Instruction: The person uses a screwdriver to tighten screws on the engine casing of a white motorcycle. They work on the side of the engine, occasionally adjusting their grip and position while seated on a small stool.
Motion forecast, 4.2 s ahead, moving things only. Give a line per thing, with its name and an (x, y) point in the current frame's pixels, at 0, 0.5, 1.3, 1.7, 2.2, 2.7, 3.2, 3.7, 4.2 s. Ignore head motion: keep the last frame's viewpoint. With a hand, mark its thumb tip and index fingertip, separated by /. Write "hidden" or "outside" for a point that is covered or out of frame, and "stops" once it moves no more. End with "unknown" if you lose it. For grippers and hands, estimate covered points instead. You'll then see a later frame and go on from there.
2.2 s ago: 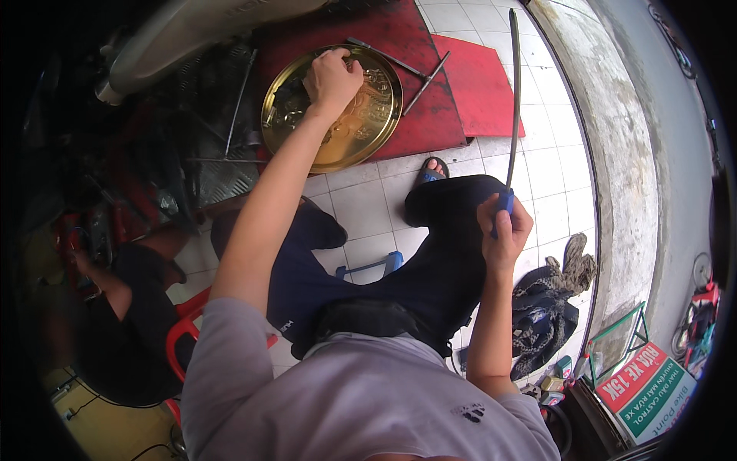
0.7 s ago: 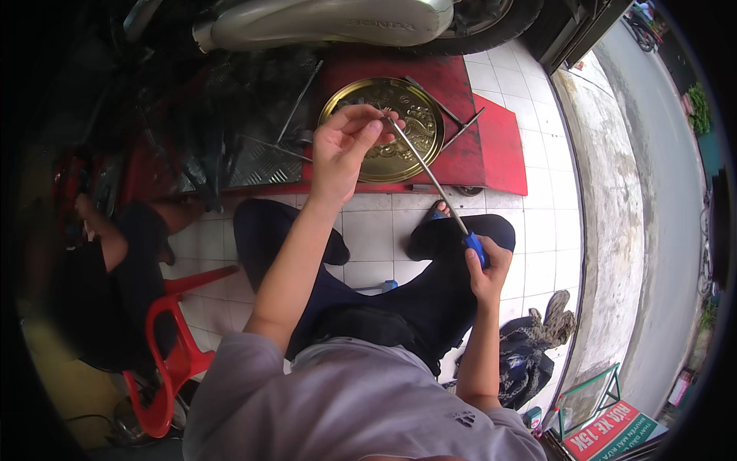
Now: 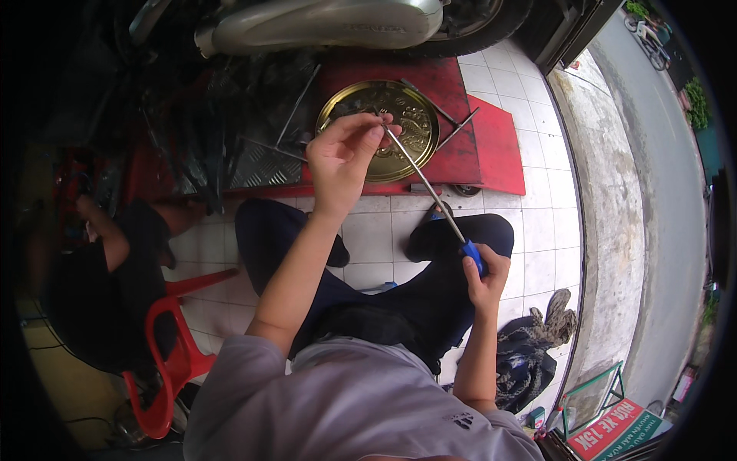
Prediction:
long blue-handled screwdriver: (438, 198) (436, 198) (437, 200) (491, 147) (560, 33) (558, 13) outside outside outside
small dark screw: (382, 122) (385, 107) (393, 109) (460, 4) outside outside hidden hidden hidden
left hand: (379, 130)/(382, 117) (377, 116)/(381, 100) (389, 117)/(388, 99) (472, 31)/outside outside outside outside outside outside
right hand: (465, 255)/(467, 247) (460, 261)/(461, 253) (459, 265)/(460, 256) (495, 241)/(511, 236) (599, 121)/(616, 118) (609, 87)/(622, 85) (603, 55)/(627, 44) unknown

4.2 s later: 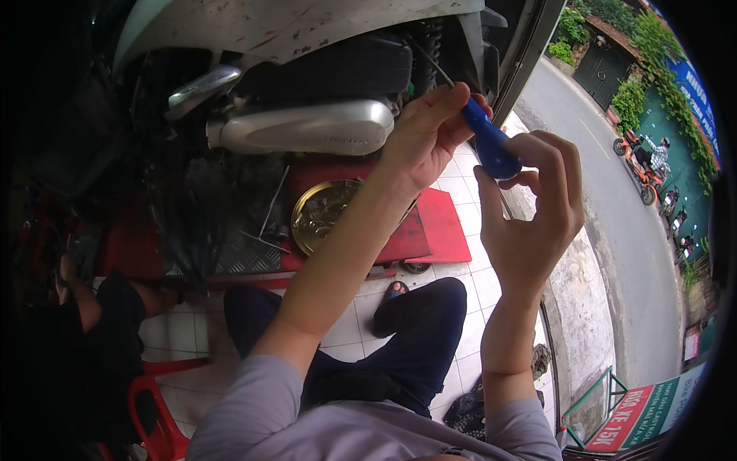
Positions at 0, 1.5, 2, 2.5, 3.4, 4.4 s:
long blue-handled screwdriver: (463, 99) (473, 93) (484, 97) (478, 90) (470, 91) (467, 98)
left hand: (454, 86)/(467, 89) (497, 103)/(499, 108) (503, 112)/(517, 103) (504, 99)/(505, 110) (487, 90)/(503, 110) (472, 100)/(487, 110)
right hand: (491, 160)/(522, 133) (508, 143)/(530, 130) (527, 136)/(542, 155) (513, 149)/(533, 132) (497, 151)/(533, 136) (489, 145)/(513, 157)

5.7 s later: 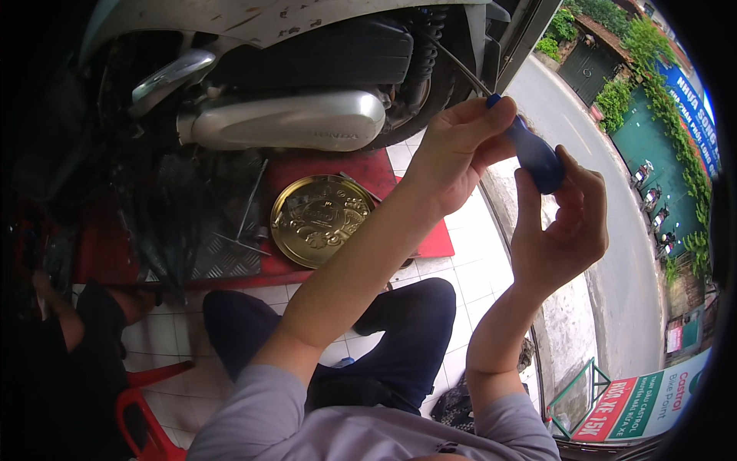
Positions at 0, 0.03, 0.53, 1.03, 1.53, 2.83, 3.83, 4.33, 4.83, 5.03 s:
long blue-handled screwdriver: (488, 96) (487, 95) (483, 93) (450, 93) (449, 114) (471, 131) (485, 76) (488, 88) stops
left hand: (497, 103)/(512, 110) (495, 102)/(511, 107) (491, 107)/(512, 106) (473, 97)/(471, 107) (460, 88)/(442, 109) (488, 180)/(526, 149) (495, 160)/(542, 150) (511, 168)/(543, 148) (509, 180)/(547, 157) (511, 174)/(545, 163)
right hand: (526, 168)/(557, 150) (525, 164)/(554, 154) (536, 186)/(545, 144) (473, 78)/(459, 65) (433, 167)/(477, 139) (459, 113)/(474, 98) (476, 110)/(490, 98) (483, 105)/(494, 98) (474, 105)/(486, 99) (482, 111)/(492, 93)

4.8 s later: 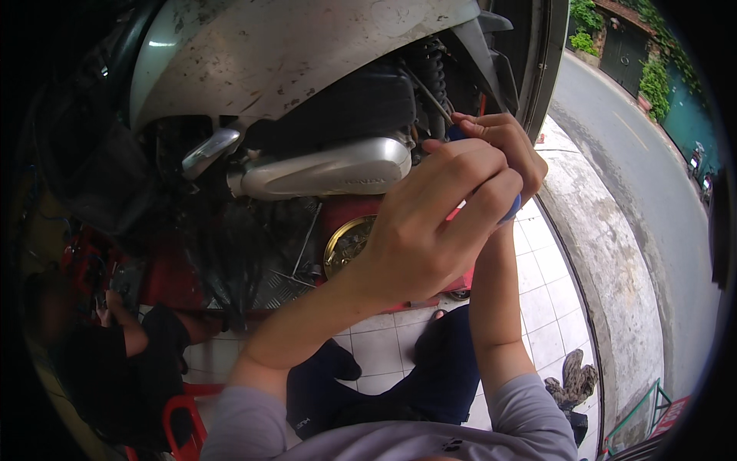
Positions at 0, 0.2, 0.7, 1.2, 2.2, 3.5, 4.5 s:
left hand: (492, 210)/(518, 178) (492, 203)/(520, 185) (504, 200)/(510, 163) (505, 218)/(536, 194) (504, 220)/(532, 190) (519, 201)/(525, 174) (506, 202)/(505, 169)
right hand: (456, 138)/(465, 128) (464, 141)/(466, 121) (444, 131)/(460, 131) (476, 132)/(472, 120) (466, 147)/(470, 132) (455, 129)/(484, 142) (436, 126)/(467, 119)

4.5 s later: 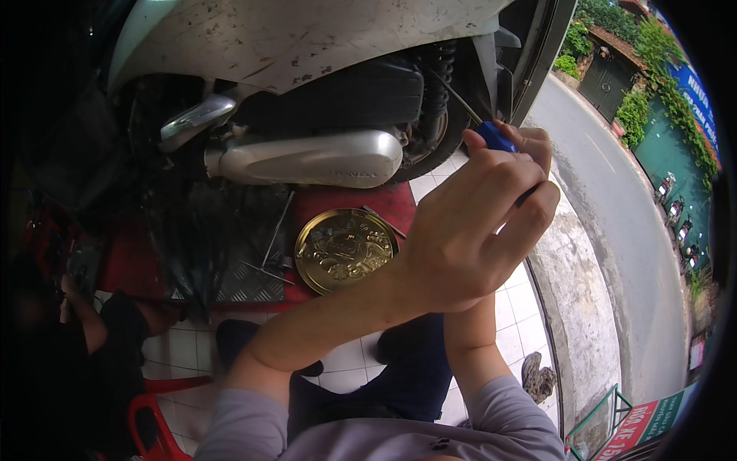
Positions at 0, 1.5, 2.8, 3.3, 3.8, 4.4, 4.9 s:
long blue-handled screwdriver: (480, 122) (483, 127) (528, 189) (466, 240) (472, 247) (472, 245) (466, 242)
left hand: (531, 217)/(549, 190) (526, 224)/(556, 196) (335, 212)/(338, 206) (359, 249)/(361, 243) (395, 250)/(394, 239) (366, 214)/(357, 210) (402, 233)/(404, 224)
right hand: (462, 131)/(496, 131) (475, 142)/(497, 135) (544, 207)/(546, 198) (505, 233)/(496, 231) (506, 242)/(500, 241) stops

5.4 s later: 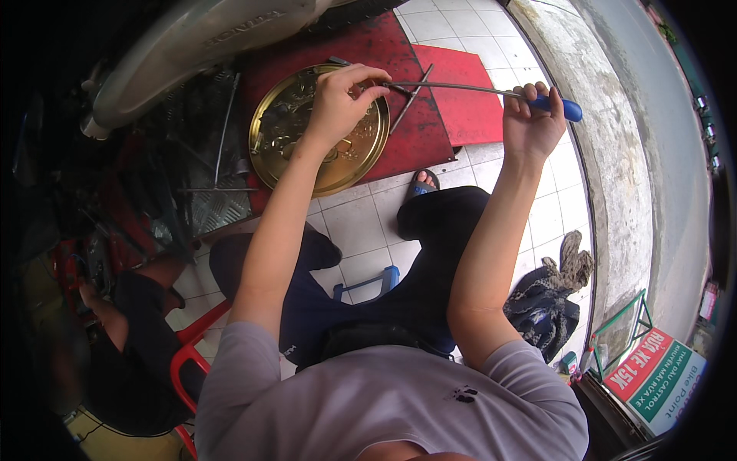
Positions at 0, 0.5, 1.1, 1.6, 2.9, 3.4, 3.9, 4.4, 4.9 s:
long blue-handled screwdriver: (488, 90) (488, 91) (484, 96) (456, 89) (311, 75) (236, 146) (197, 216) (157, 122) (131, 76)
small dark screw: (383, 83) (382, 87) (364, 95) (347, 102) hidden hidden hidden hidden hidden
left hand: (385, 90)/(387, 78) (383, 95)/(385, 83) (373, 103)/(376, 93) (346, 114)/(341, 99) unknown
right hand: (555, 91)/(542, 90) (552, 89)/(541, 89) (545, 84)/(531, 90) (542, 85)/(521, 71) (435, 402)/(462, 297) (324, 356)/(328, 336) (283, 387)/(261, 322) (220, 363)/(141, 316) (187, 382)/(94, 329)

